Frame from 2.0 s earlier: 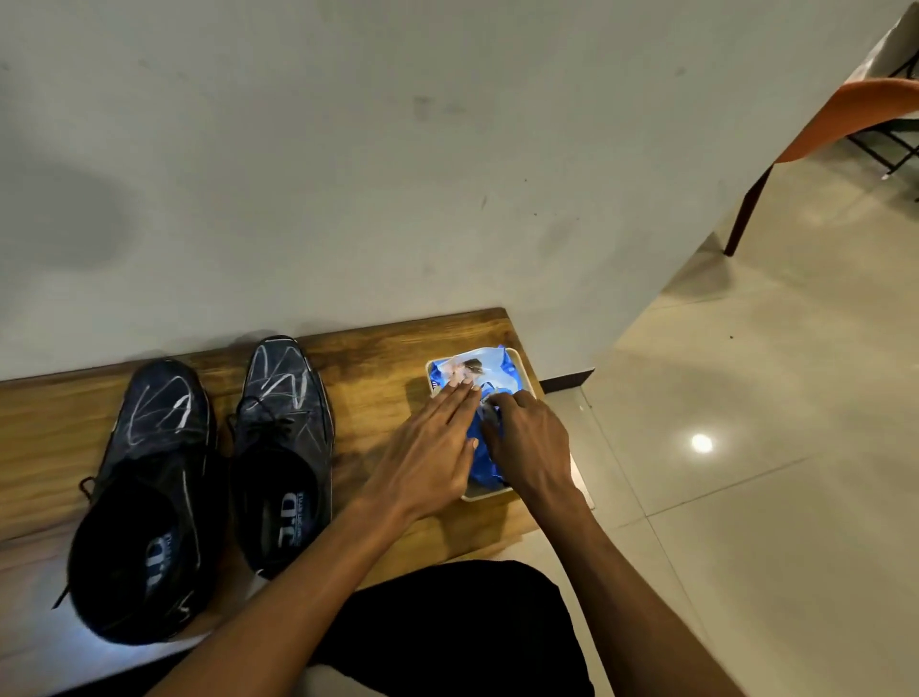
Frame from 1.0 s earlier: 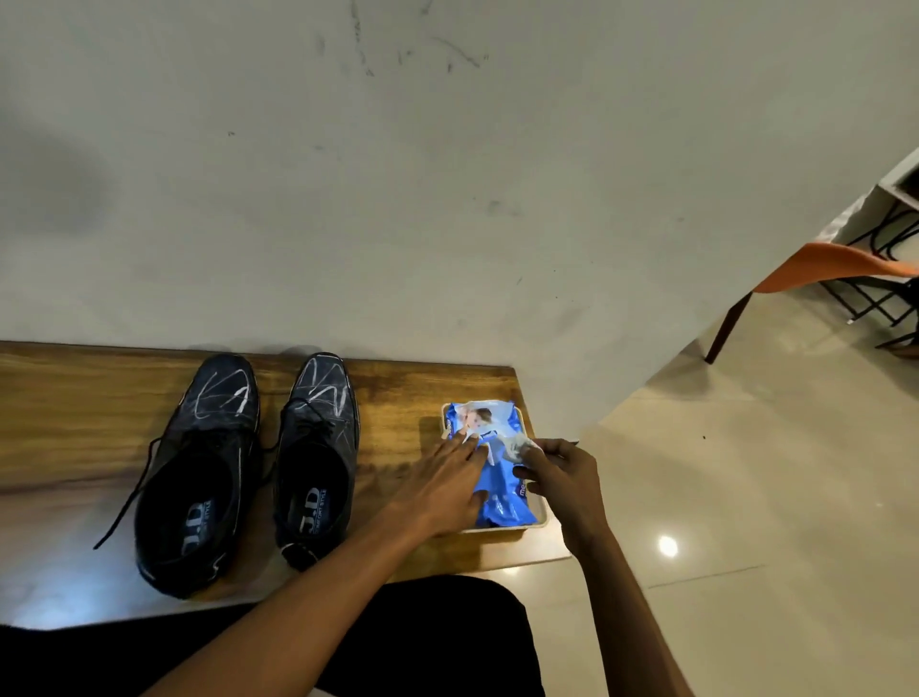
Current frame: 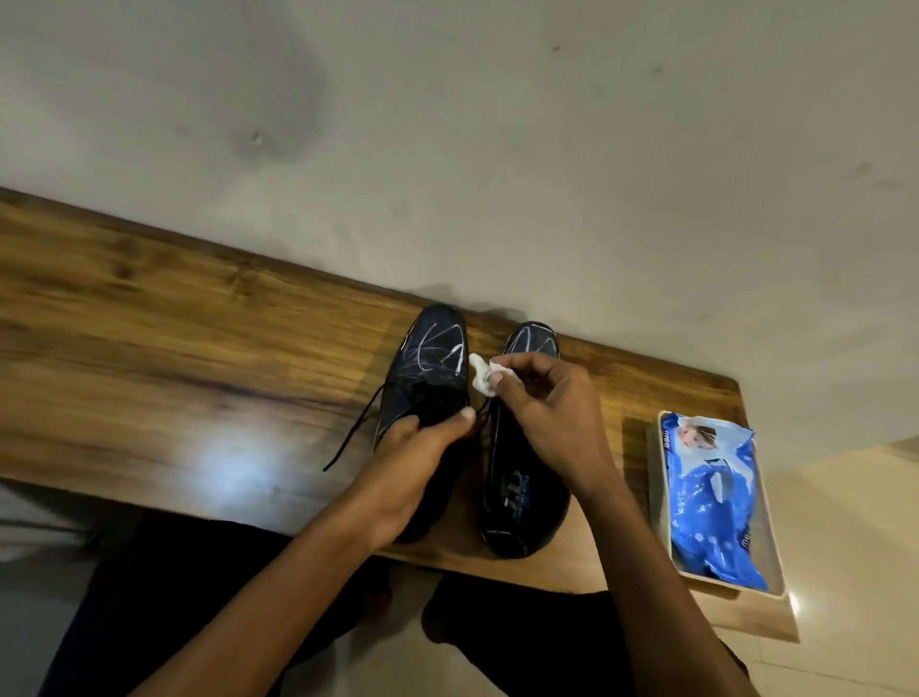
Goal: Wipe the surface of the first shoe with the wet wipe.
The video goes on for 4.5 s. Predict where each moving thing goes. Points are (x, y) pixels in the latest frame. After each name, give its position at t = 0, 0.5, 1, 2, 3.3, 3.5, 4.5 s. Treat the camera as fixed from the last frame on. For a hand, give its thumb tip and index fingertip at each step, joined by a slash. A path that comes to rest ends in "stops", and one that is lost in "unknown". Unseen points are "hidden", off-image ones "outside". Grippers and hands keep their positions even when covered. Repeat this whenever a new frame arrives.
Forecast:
white wet wipe: (487, 375) (500, 369) (496, 364) (380, 409) (464, 364) (398, 480) (474, 368)
black lace-up shoe: (427, 410) (434, 389) (451, 404) (417, 373) (432, 386) (430, 375) (450, 395)
left hand: (473, 404)/(470, 410) (496, 407)/(487, 409) (452, 416)/(466, 413) (340, 352)/(426, 382) (372, 353)/(452, 356) (367, 338)/(449, 354) (386, 359)/(467, 367)
right hand: (497, 373)/(492, 361) (516, 366)/(508, 347) (512, 365)/(502, 341) (396, 432)/(389, 399) (472, 381)/(472, 355) (417, 506)/(404, 474) (489, 394)/(487, 371)

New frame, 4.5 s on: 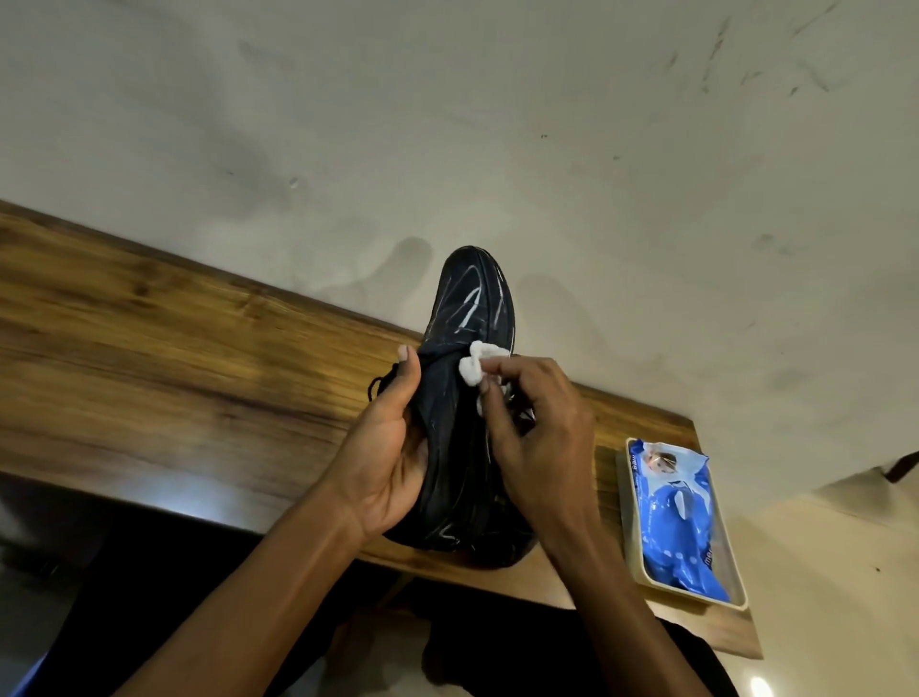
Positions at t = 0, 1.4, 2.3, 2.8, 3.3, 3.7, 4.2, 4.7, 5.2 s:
white wet wipe: (480, 362) (442, 406) (418, 421) (428, 402) (429, 357) (381, 375) (397, 373) (399, 377) (412, 372)
black lace-up shoe: (451, 398) (411, 428) (375, 451) (391, 450) (374, 439) (352, 422) (342, 409) (340, 401) (364, 395)
left hand: (409, 350)/(472, 364) (443, 429)/(419, 484) (423, 424)/(426, 483) (385, 411)/(426, 416) (380, 392)/(419, 400) (382, 381)/(420, 400) (385, 368)/(422, 400) (401, 371)/(412, 377) (404, 411)/(409, 375)
right hand: (492, 384)/(490, 365) (455, 420)/(451, 402) (430, 422)/(423, 415) (443, 403)/(435, 395) (440, 364)/(436, 353) (393, 391)/(382, 379) (406, 394)/(400, 378) (407, 404)/(399, 390) (425, 394)/(418, 378)

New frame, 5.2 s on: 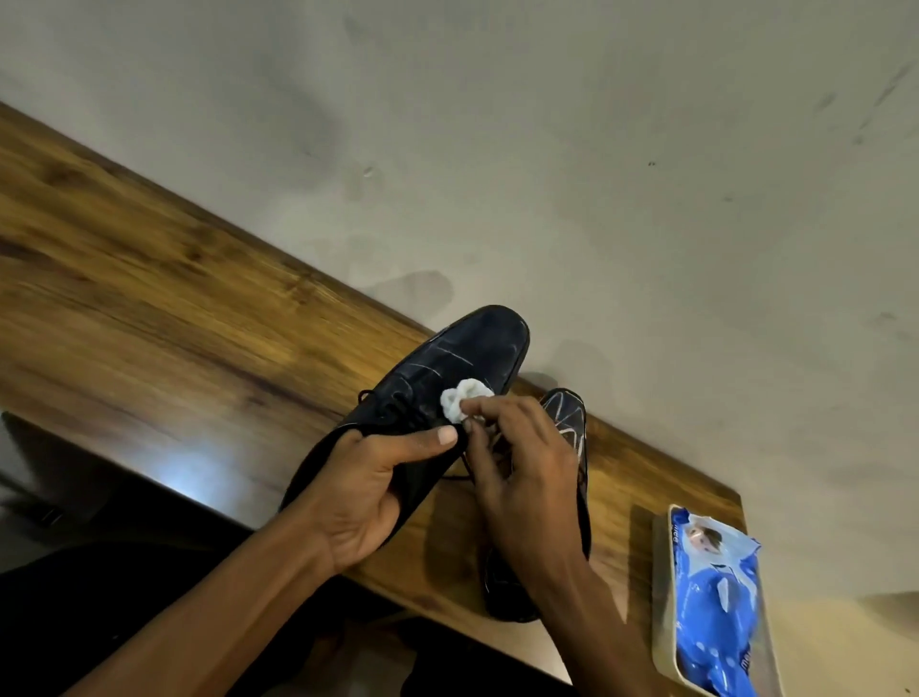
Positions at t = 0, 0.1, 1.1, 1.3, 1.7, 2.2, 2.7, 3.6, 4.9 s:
white wet wipe: (464, 398) (476, 385) (516, 384) (523, 364) (557, 340) (544, 347) (439, 472) (449, 410) (453, 434)
black lace-up shoe: (411, 415) (411, 417) (434, 447) (440, 445) (450, 475) (449, 470) (404, 465) (397, 471) (415, 457)
left hand: (453, 444)/(461, 402) (448, 443)/(456, 396) (417, 393)/(464, 411) (424, 399)/(463, 414) (443, 431)/(461, 443) (447, 425)/(472, 446) (396, 406)/(428, 434) (434, 482)/(427, 463) (403, 408)/(433, 412)
right hand: (474, 425)/(470, 406) (490, 409)/(488, 389) (523, 410)/(525, 387) (530, 388)/(532, 367) (578, 368)/(576, 346) (562, 375)/(563, 342) (448, 484)/(439, 479) (466, 423)/(453, 405) (468, 454)/(462, 428)

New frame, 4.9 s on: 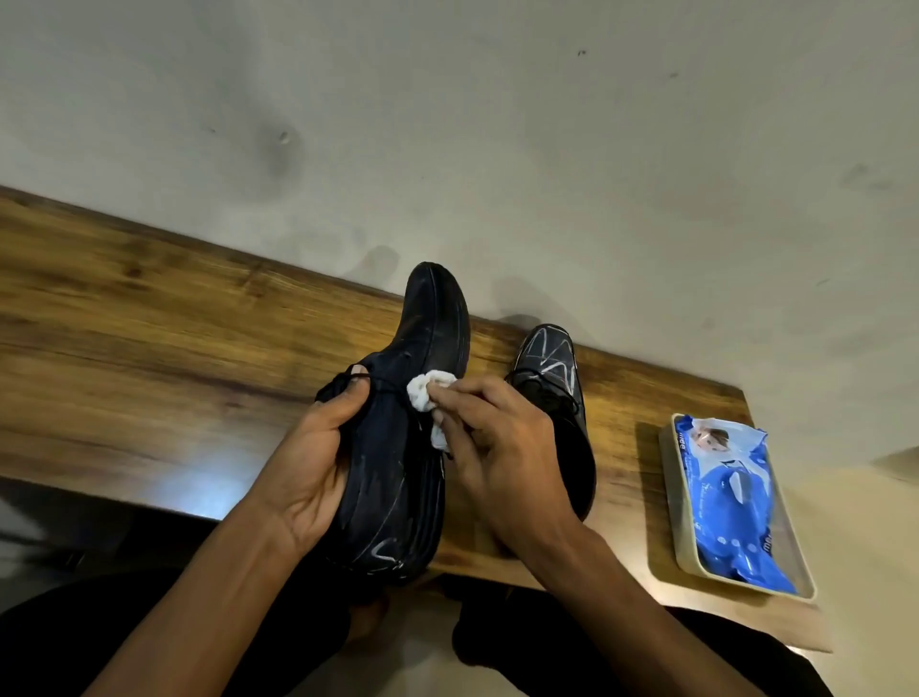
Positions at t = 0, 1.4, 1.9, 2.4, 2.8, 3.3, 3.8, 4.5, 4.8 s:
white wet wipe: (429, 392) (415, 467) (414, 435) (372, 413) (401, 443) (435, 489) (379, 456) (382, 366) (364, 461)
black lace-up shoe: (398, 424) (389, 442) (391, 436) (393, 420) (385, 428) (390, 426) stops
left hand: (373, 378)/(408, 376) (335, 379)/(399, 396) (333, 374)/(411, 398) (361, 377)/(401, 424) (328, 366)/(417, 401) (328, 369)/(397, 387) (313, 363)/(397, 389) (290, 374)/(387, 385) (283, 361)/(391, 384)
right hand: (449, 409)/(437, 384) (431, 473)/(421, 467) (428, 446)/(420, 440) (387, 435)/(369, 414) (411, 458)/(400, 435) (450, 511)/(425, 502) (397, 484)/(381, 453) (407, 377)/(391, 354) (387, 481)/(369, 455)

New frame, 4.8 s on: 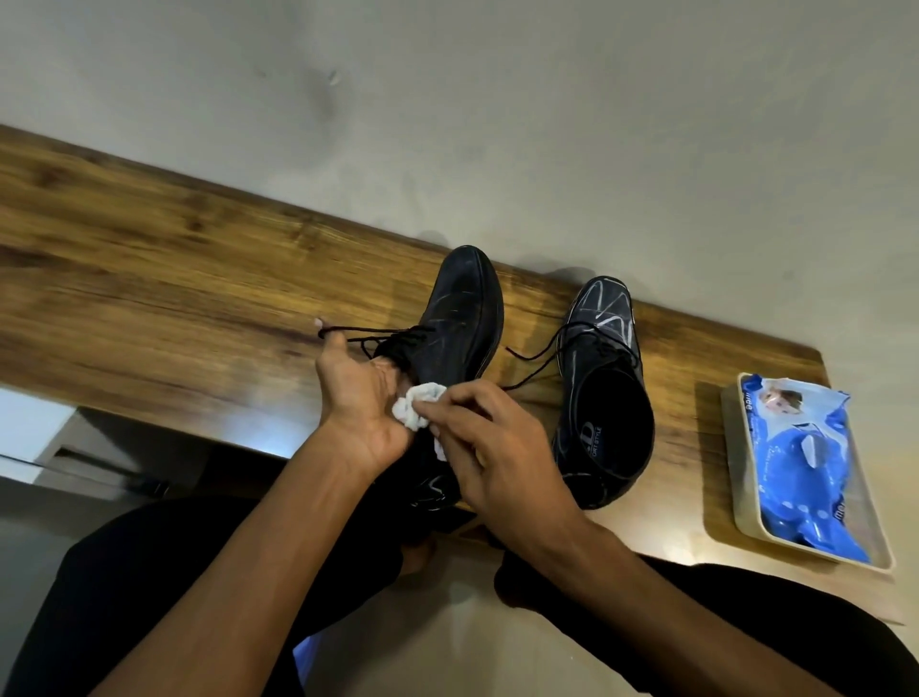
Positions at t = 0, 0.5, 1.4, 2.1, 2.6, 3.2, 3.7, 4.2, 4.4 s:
white wet wipe: (419, 405) (472, 336) (487, 393) (462, 421) (486, 323) (519, 301) (501, 370) (499, 348) (501, 388)
black lace-up shoe: (442, 371) (443, 381) (462, 368) (454, 365) (478, 370) (498, 391) (473, 373) (460, 378) (456, 371)
left hand: (339, 307)/(443, 333) (437, 358)/(479, 348) (486, 375)/(478, 377) (461, 440)/(461, 433) (476, 402)/(475, 417) (475, 368)/(511, 350) (445, 355)/(483, 342) (430, 348)/(455, 329) (430, 342)/(444, 319)
right hand: (442, 426)/(424, 400) (483, 350)/(473, 325) (487, 398)/(481, 388) (465, 436)/(461, 425) (513, 337)/(494, 315) (552, 310)/(528, 284) (542, 373)/(509, 352) (526, 355)/(504, 342) (536, 386)/(506, 372)

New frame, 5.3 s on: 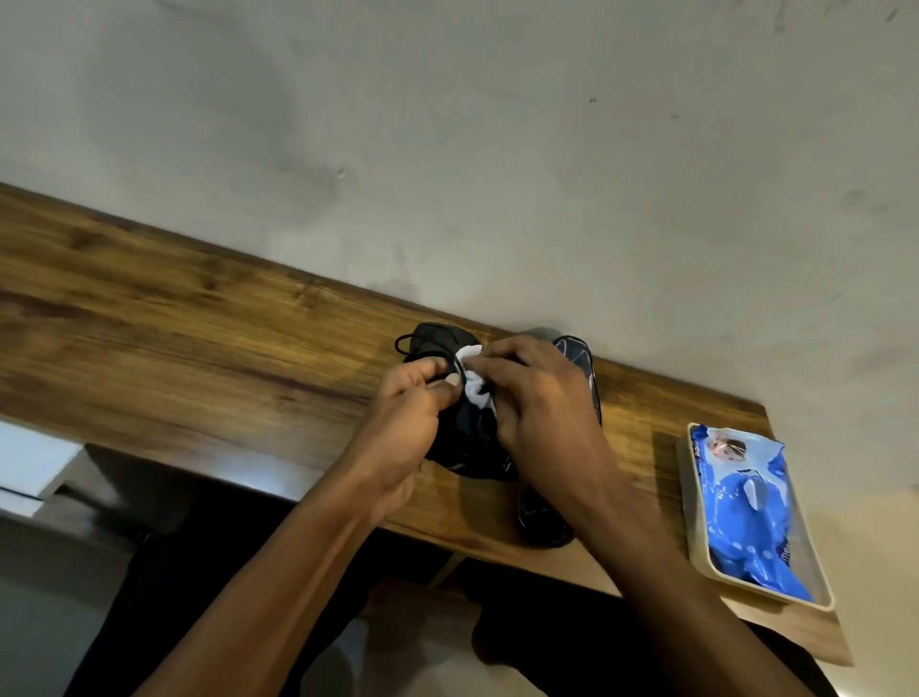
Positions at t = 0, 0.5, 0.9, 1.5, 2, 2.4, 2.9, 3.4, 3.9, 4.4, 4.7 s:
white wet wipe: (472, 374) (483, 401) (468, 412) (504, 400) (505, 365) (508, 366) (477, 285) (493, 307) (505, 325) (485, 302) (493, 299)
black lace-up shoe: (457, 405) (453, 400) (448, 397) (458, 384) (465, 390) (452, 374) (445, 359) (436, 362) (453, 389) (454, 394) (460, 396)
left hand: (458, 382)/(484, 370) (452, 381)/(470, 366) (453, 382)/(470, 370) (436, 348)/(449, 343) (453, 360)/(467, 350) (431, 336)/(444, 330) (425, 295)/(461, 301) (405, 277)/(441, 288) (419, 284)/(462, 309) (435, 299)/(476, 321) (439, 304)/(481, 321)
right hand: (499, 389)/(472, 360) (522, 430)/(499, 397) (498, 426)/(473, 404) (536, 419)/(518, 389) (535, 365)/(503, 342) (542, 394)/(520, 353) (499, 305)/(498, 272) (508, 334)/(509, 304) (519, 349)/(518, 324) (498, 318)/(491, 286) (512, 292)/(502, 271)

